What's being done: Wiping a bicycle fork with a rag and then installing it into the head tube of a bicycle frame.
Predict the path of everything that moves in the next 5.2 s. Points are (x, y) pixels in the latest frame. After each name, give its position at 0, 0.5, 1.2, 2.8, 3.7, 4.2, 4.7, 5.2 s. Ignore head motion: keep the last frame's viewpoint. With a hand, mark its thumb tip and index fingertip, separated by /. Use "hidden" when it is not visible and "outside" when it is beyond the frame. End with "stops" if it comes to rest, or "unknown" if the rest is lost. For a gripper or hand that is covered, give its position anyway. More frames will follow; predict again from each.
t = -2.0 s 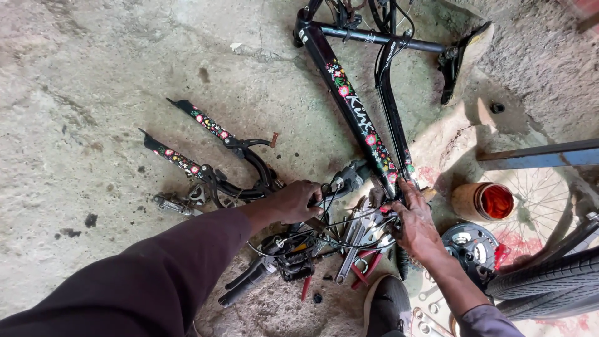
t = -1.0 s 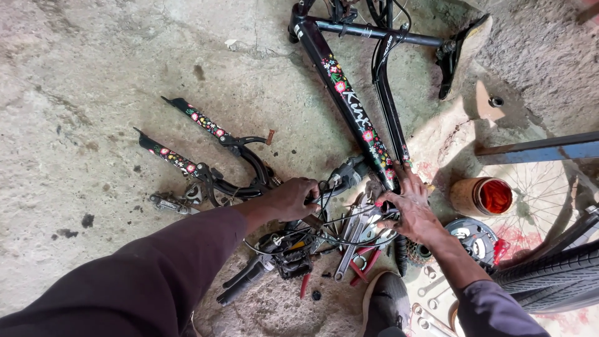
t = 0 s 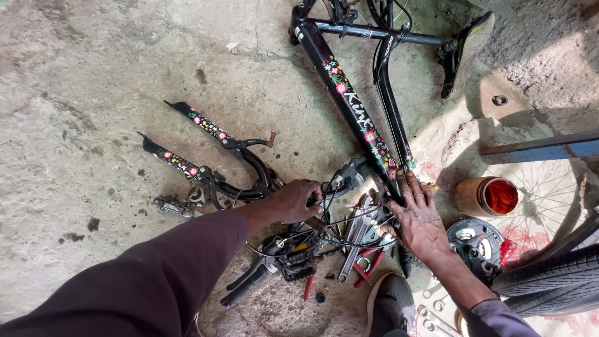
right hand: (382, 226)/(389, 203) (372, 231)/(380, 194) (377, 234)/(388, 206) (380, 229)/(394, 235) (368, 237)/(392, 237) (394, 226)/(394, 225) (396, 222)/(397, 221) (391, 213)/(399, 210)

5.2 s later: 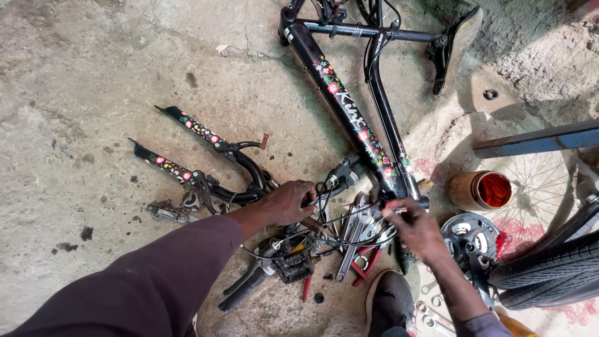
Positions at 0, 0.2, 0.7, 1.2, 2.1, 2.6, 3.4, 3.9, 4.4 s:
black floral bicycle frame with saddle: (351, 110) (351, 110) (355, 110) (354, 110) (336, 73) (346, 66) (342, 67) (345, 64) (340, 69)
black floral bicycle fork: (223, 174) (223, 174) (223, 174) (231, 180) (224, 187) (199, 195) (227, 202) (241, 207) (247, 200)
left hand: (311, 210)/(310, 200) (313, 206)/(312, 199) (292, 161)/(287, 164) (300, 185)/(268, 191) (224, 194)/(240, 209) (197, 191)/(216, 205) (234, 200)/(247, 214) (249, 206)/(259, 215) (254, 201)/(264, 211)
right hand: (384, 212)/(392, 208) (425, 190)/(444, 182) (434, 177)/(443, 171) (431, 171)/(438, 170) (367, 196)/(431, 148) (372, 176)/(448, 169) (395, 173)/(459, 169) (417, 173)/(456, 180) (411, 177)/(448, 177)

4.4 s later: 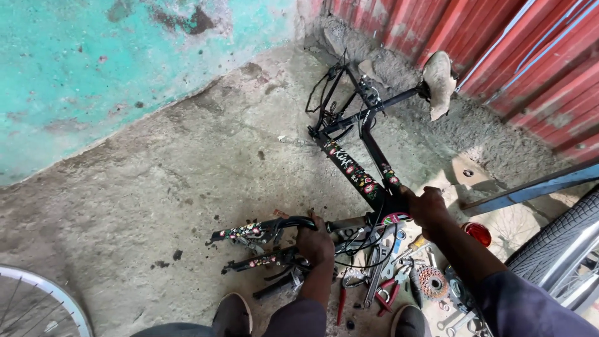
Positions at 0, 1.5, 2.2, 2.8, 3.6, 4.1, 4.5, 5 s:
black floral bicycle frame with saddle: (360, 143) (372, 150) (369, 149) (368, 145) (353, 136) (338, 126) (336, 125) (339, 120)
black floral bicycle fork: (288, 239) (290, 236) (288, 237) (305, 240) (301, 237) (297, 231) (300, 227) (308, 225)
left hand: (311, 215)/(315, 226) (320, 241)/(310, 239) (319, 232)/(316, 235) (336, 225)/(336, 231) (321, 209)/(330, 214) (308, 199)/(325, 200) (311, 197)/(326, 198) (311, 196)/(320, 198)
right hand: (404, 191)/(426, 196) (401, 191)/(426, 197) (403, 197)/(418, 197) (402, 194)/(428, 196) (377, 175)/(397, 164) (332, 171)/(363, 147) (334, 181)/(360, 138) (323, 182)/(354, 139)

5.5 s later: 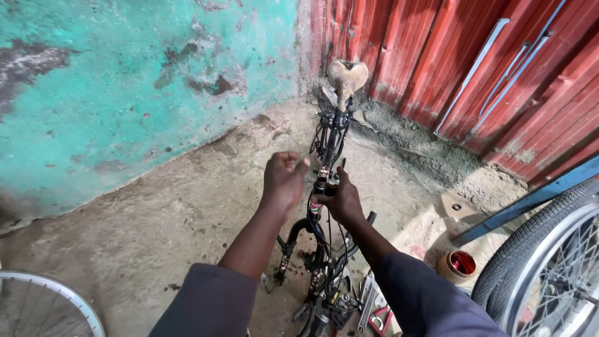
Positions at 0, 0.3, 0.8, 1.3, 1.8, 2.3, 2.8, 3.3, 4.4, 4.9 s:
black floral bicycle fork: (303, 240) (303, 240) (305, 238) (306, 237) (304, 234) (304, 233) (303, 234) (297, 234) (312, 230) (310, 236)
left hand: (303, 164)/(299, 163) (311, 205)/(302, 182) (327, 198)/(319, 179) (329, 197)/(322, 179) (330, 196)/(323, 178) (330, 197)/(324, 179) (331, 196)/(326, 180) (330, 196)/(326, 181) (324, 199)/(325, 179) (315, 231)/(309, 223)
right hand: (305, 201)/(336, 170) (323, 200)/(335, 178) (336, 195)/(340, 180) (347, 214)/(341, 219) (341, 207)/(338, 219) (354, 205)/(354, 217) (347, 197)/(359, 191) (311, 262)/(316, 246) (323, 167)/(334, 146) (313, 167)/(333, 148)

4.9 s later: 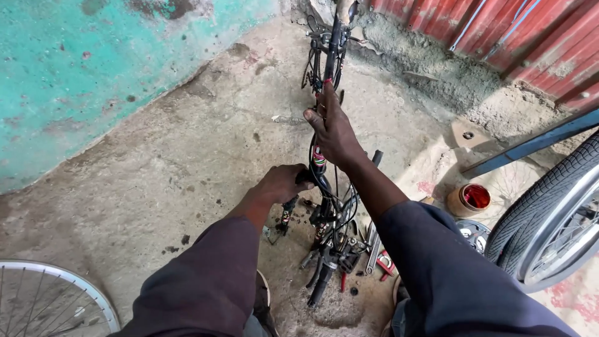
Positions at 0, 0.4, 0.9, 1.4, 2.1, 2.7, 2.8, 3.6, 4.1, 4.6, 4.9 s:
black floral bicycle frame with saddle: (328, 82) (325, 79) (316, 79) (321, 76) (320, 91) (317, 89) (318, 91) (318, 88) (311, 95) (311, 98) (307, 91)
black floral bicycle fork: (307, 190) (305, 191) (299, 191) (300, 192) (300, 192) (300, 192) (301, 192) (302, 196) (295, 192) (297, 199) (287, 193)
left hand: (313, 183)/(306, 175) (308, 182)/(297, 180) (302, 183)/(294, 178) (281, 157)/(275, 135) (302, 140)/(287, 117) (306, 164)/(288, 139) (310, 182)/(291, 162) (313, 180)/(299, 181) (301, 174)/(287, 175) (309, 209)/(284, 203) (349, 172)/(342, 155)
right hand: (304, 110)/(329, 82) (295, 109)/(323, 79) (278, 109)/(310, 76) (350, 86)/(336, 85) (346, 109)/(347, 102) (347, 100)/(340, 99) (347, 100)/(339, 98) (336, 98)/(333, 94) (362, 83)/(350, 93) (385, 78)/(375, 94) (422, 62)/(413, 63)

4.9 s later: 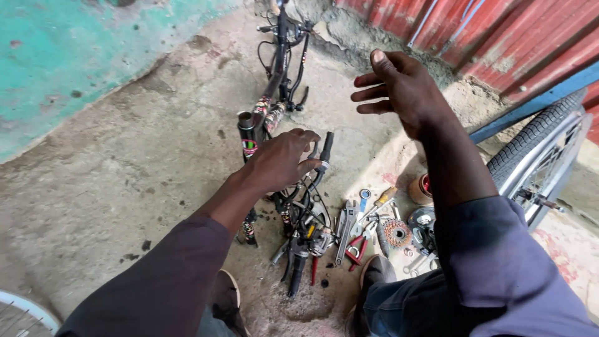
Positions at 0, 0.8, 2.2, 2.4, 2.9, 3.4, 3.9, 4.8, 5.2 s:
small black headset ring: hidden hidden (301, 141) (273, 149) (282, 150) stops
left hand: (316, 166)/(309, 150) (346, 189)/(348, 178) (275, 112)/(303, 124) (238, 122)/(277, 126) (241, 127)/(295, 135) (251, 129)/(293, 139) (248, 127)/(295, 137) (263, 126)/(302, 137) (265, 127)/(302, 138)
right hand: (378, 55)/(371, 57) (365, 188)/(384, 163) (302, 161)/(312, 61) (283, 144)/(321, 48) (281, 175)/(281, 108) (283, 171)/(277, 106) (289, 171)/(291, 104) stops

